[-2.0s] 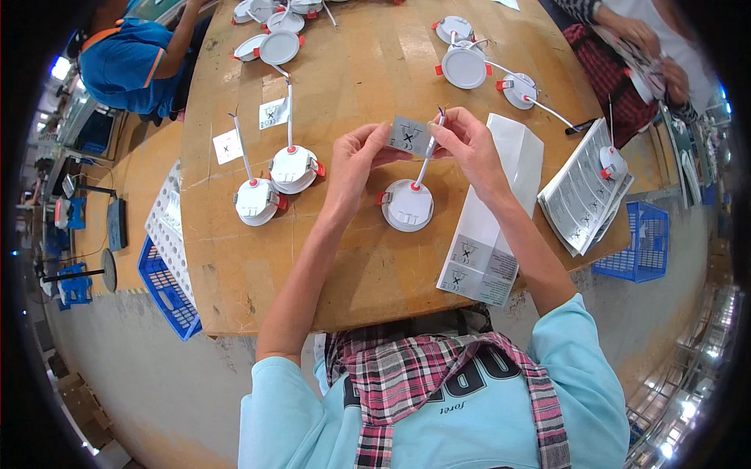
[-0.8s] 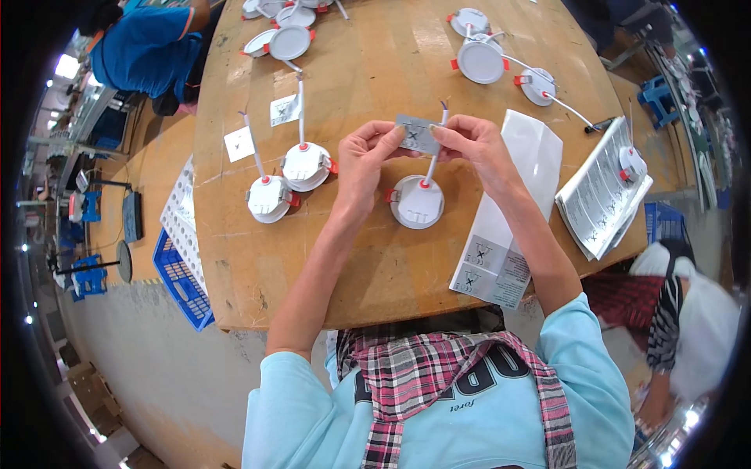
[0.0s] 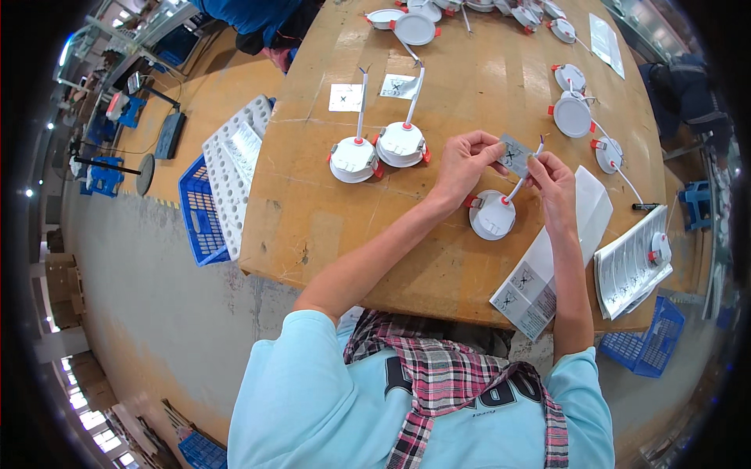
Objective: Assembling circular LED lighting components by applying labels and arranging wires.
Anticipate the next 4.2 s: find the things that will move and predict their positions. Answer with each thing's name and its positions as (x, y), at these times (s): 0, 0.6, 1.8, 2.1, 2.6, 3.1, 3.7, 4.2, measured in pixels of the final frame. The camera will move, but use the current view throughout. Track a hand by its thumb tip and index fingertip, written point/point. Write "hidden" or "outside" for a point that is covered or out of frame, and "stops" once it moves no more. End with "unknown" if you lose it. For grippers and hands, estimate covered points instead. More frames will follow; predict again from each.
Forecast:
left hand: (504, 146)/(505, 151) (486, 131)/(503, 141) unknown
right hand: (531, 158)/(527, 164) (537, 156)/(521, 160) (550, 156)/(537, 161) (548, 165)/(538, 173) (550, 158)/(541, 168) (546, 162)/(535, 170) (553, 161)/(543, 163) (544, 163)/(533, 164)

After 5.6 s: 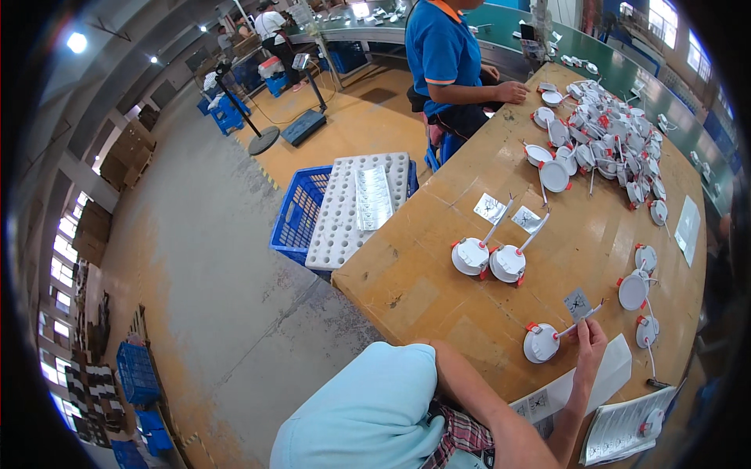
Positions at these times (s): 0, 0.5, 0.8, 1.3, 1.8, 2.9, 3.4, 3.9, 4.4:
white downlight with silver label on its cable: (541, 342) (543, 344) (543, 345) (546, 347) (543, 349) (533, 344) (557, 328) (543, 294) (555, 287)
right hand: (583, 321)/(575, 325) (584, 322)/(577, 325) (586, 323)/(579, 329) (589, 326)/(582, 333) (586, 329)/(579, 332) (574, 324)/(567, 326) (597, 304)/(588, 304) (610, 255)/(597, 251) (622, 253)/(606, 250)

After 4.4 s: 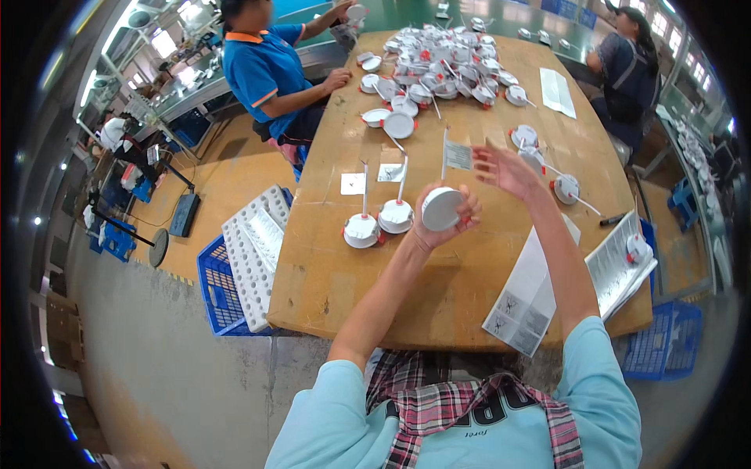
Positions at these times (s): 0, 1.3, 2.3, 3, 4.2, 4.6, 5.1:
white downlight with silver label on its cable: (442, 209) (470, 224) (452, 225) (434, 212) (458, 219) (459, 215) (318, 63)
left hand: (440, 179)/(461, 195) (467, 204)/(473, 215) (468, 229)/(455, 204) (450, 216)/(440, 199) (464, 225)/(456, 205) (464, 220)/(454, 202) (459, 218)/(454, 191)
right hand: (488, 145)/(473, 152) (518, 183)/(509, 184) (527, 201)/(516, 197) unknown

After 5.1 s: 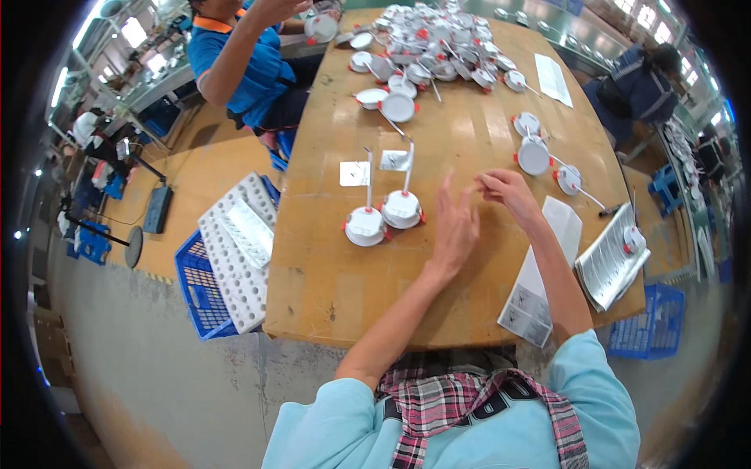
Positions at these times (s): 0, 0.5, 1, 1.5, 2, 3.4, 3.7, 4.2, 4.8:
white downlight with red clips and plain cable: (533, 157) (533, 157) (533, 157) (533, 157) (533, 157) (533, 157) (533, 157) (526, 154) (505, 212)
left hand: (472, 209)/(469, 181) (473, 216)/(476, 203) (476, 217)/(479, 208) (477, 218)/(480, 210) (478, 219)/(481, 210) (469, 220)/(472, 211) (496, 211)/(499, 195) (523, 165)/(519, 137) (480, 197)/(471, 192)
right hand: (486, 176)/(478, 180) (509, 186)/(499, 186) (512, 187)/(502, 185) (511, 188)/(502, 186) (512, 187)/(502, 186) (509, 180)/(499, 179) (574, 166)/(566, 159) (574, 166)/(566, 158) (534, 171)/(522, 176)

